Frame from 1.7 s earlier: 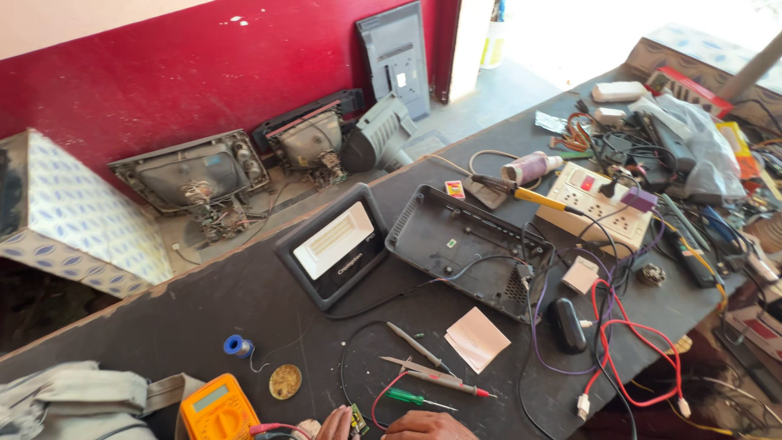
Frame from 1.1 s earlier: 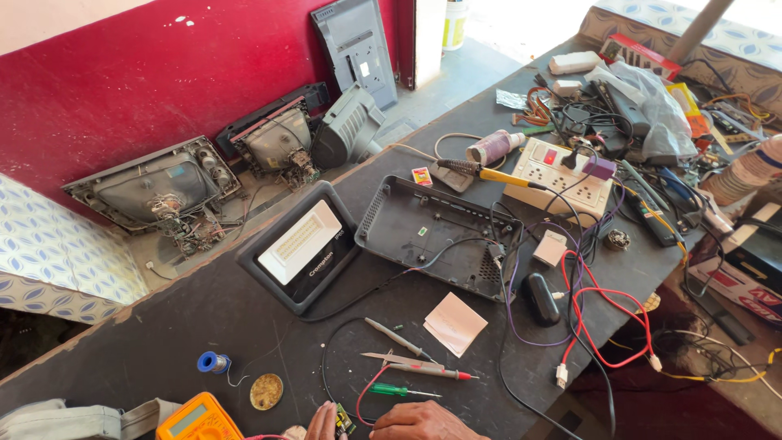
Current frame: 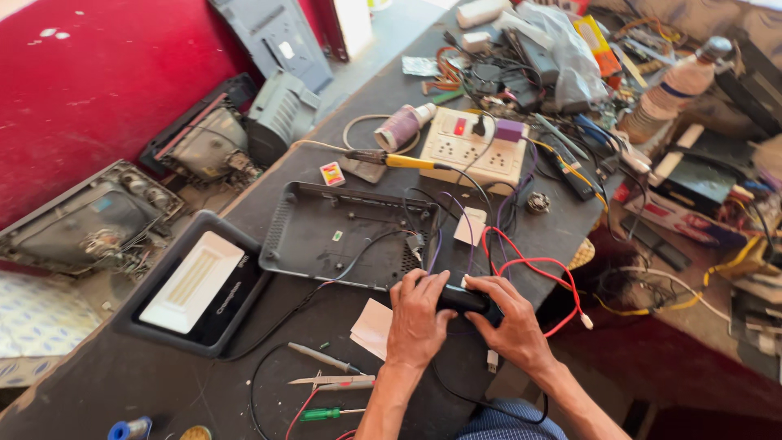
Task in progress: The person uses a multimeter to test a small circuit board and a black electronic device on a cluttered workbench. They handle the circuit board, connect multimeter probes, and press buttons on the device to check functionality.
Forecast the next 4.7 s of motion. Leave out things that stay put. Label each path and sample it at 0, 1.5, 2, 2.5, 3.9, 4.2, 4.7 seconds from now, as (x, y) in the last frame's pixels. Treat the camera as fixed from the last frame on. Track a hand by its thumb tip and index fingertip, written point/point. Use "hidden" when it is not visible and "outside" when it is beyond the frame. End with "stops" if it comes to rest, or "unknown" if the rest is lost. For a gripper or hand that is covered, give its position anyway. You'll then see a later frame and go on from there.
right hand: (469, 316)/(472, 280) (469, 312)/(473, 285) (484, 281)/(476, 272) (488, 278)/(476, 272) (485, 308)/(485, 289) (485, 308)/(484, 292) (491, 300)/(492, 285)

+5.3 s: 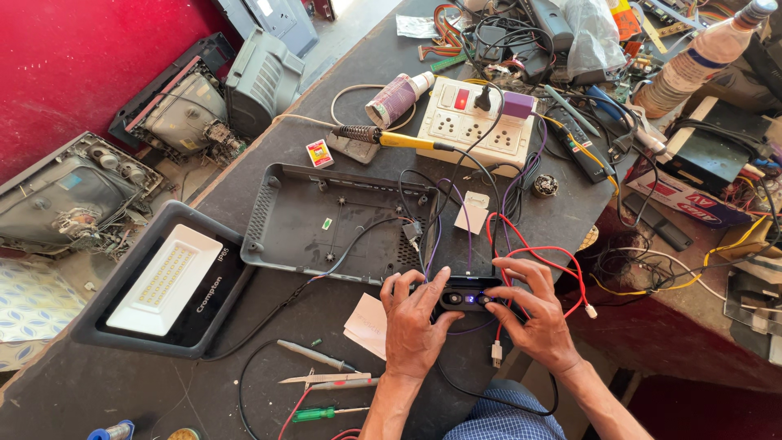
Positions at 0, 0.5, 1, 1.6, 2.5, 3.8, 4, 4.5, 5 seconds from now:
right hand: (489, 308)/(489, 293) (475, 313)/(477, 285) (452, 308)/(452, 291) (451, 309)/(453, 292) (477, 316)/(487, 258) (474, 314)/(480, 263) stops

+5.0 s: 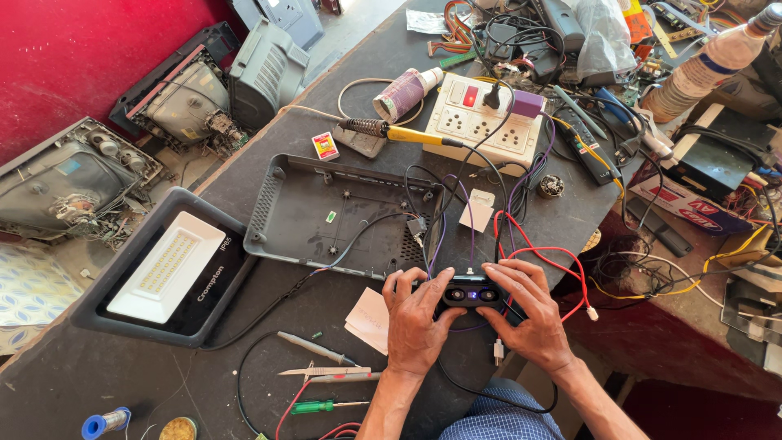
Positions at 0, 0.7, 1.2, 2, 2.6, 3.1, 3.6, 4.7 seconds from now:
small circuit board: hidden (256, 435) (256, 435) (256, 435) (256, 435) (256, 435) (256, 435) outside
red-tipped multimeter probe with red lead: (347, 378) (347, 378) (347, 378) (347, 378) (347, 378) (347, 378) (323, 383) (327, 390)
metal tweezers: (326, 370) (326, 370) (326, 370) (326, 370) (326, 370) (326, 370) (306, 364) (308, 380)
left hand: (462, 314)/(450, 268) (454, 320)/(424, 269) (328, 426)/(297, 407) outside outside outside outside outside
right hand: (481, 313)/(486, 266) (484, 311)/(502, 262) (446, 358)/(445, 345) outside/(308, 438) outside/(305, 423) (323, 437)/(305, 425) (319, 413)/(298, 398) (309, 391)/(307, 384)

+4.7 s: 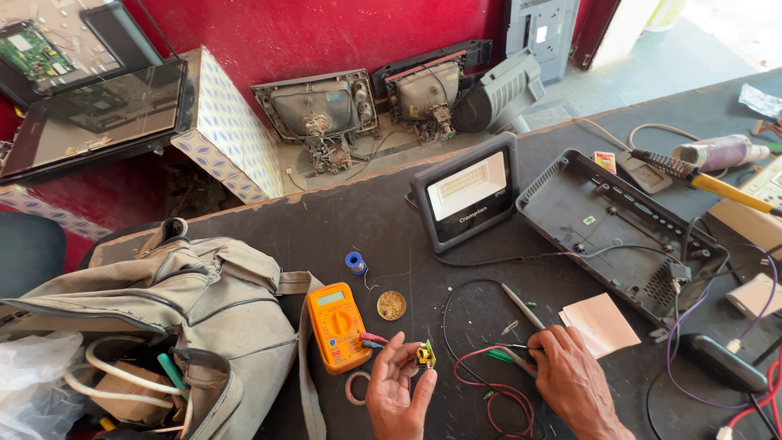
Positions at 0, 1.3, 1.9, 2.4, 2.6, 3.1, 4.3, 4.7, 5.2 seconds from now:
small circuit board: (425, 356) (416, 361) (436, 368) (469, 333) stops
red-tipped multimeter probe with red lead: (525, 365) (525, 366) (548, 384) (523, 380) (518, 380) (538, 399) stops
metal tweezers: (516, 346) (509, 345) (540, 355) (514, 351) (541, 353) (516, 345) (516, 344) (542, 359) (531, 363)
green screwdriver: (503, 356) (503, 356) (503, 356) (497, 361) (495, 358) (509, 371) stops
left hand: (431, 373)/(400, 335) (400, 377)/(404, 345) (448, 388)/(425, 351) (476, 352)/(465, 313) (478, 347)/(468, 303) (475, 351)/(458, 301) (482, 345)/(470, 314) stops
right hand: (534, 353)/(535, 347) (535, 355)/(528, 343) (570, 358)/(566, 332) (525, 376)/(516, 357) (514, 391)/(511, 364) (530, 362)/(528, 343) (529, 353)/(532, 346) (561, 373)/(547, 355) (546, 367)/(546, 361)

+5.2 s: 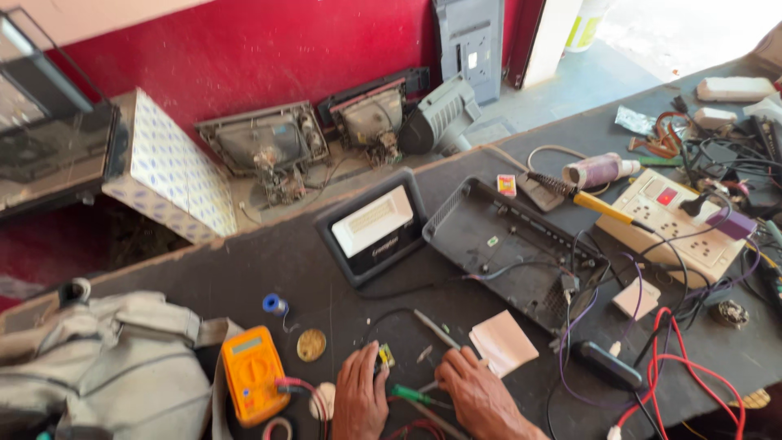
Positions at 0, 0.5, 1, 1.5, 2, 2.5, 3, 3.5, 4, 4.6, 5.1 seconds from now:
small circuit board: (384, 357) (384, 357) (379, 368) (385, 379) (388, 394) (410, 370) (403, 371) (392, 380) stops
orange multimeter: (255, 375) (255, 375) (255, 375) (255, 375) (255, 375) (256, 371) (265, 374) (302, 380) (324, 391) (338, 389) (319, 396)
metal tweezers: (430, 386) (419, 389) (409, 398) (397, 409) stops
left hand: (385, 372)/(374, 345) (382, 373)/(370, 344) (379, 381)/(369, 349) (384, 391)/(366, 356) (383, 419)/(361, 371) (250, 389)/(218, 370) (267, 388)/(241, 375) (307, 412)/(264, 390) (328, 427)/(288, 400) (317, 425)/(320, 398) (293, 404)/(288, 401)
right hand: (444, 389)/(444, 383) (436, 388)/(435, 379) (441, 382)/(441, 374) (410, 398)/(411, 360) (399, 406)/(392, 377) (419, 378)/(412, 354) (406, 385)/(405, 356) (288, 433)/(311, 361) outside/(323, 348) (299, 427)/(326, 357) (291, 438)/(330, 344)

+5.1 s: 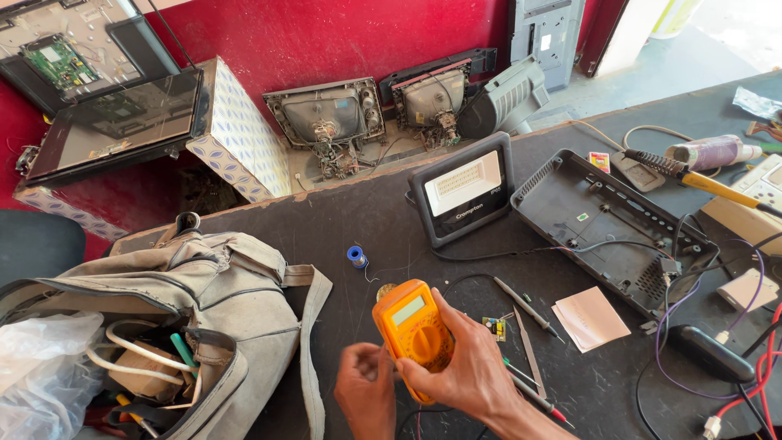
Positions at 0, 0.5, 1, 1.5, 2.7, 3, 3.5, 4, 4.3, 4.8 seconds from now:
orange multimeter: (417, 339) (410, 329) (409, 330) (408, 333) (401, 324) (395, 324) (384, 315) (333, 314) stops
red-tipped multimeter probe with red lead: (538, 398) (538, 398) (538, 398) (538, 398) (538, 398) (538, 398) (538, 398) (538, 398) (538, 398) (528, 379)
left hand: (385, 345)/(377, 343) (377, 330)/(394, 313) (374, 331)/(393, 313) (372, 330)/(394, 312) (372, 322)/(382, 302) (366, 321)/(380, 304) (353, 315)/(366, 297) (308, 324)/(314, 302) (311, 327)/(313, 308) (464, 368)/(462, 350)
right hand: (407, 364)/(437, 287) (413, 348)/(431, 295) (411, 341)/(417, 326) (430, 343)/(411, 329) (403, 316)/(413, 326) (398, 327)/(407, 320) (402, 312)/(401, 303) (549, 331)/(547, 324) (549, 367)/(546, 355) (515, 384)/(518, 370)

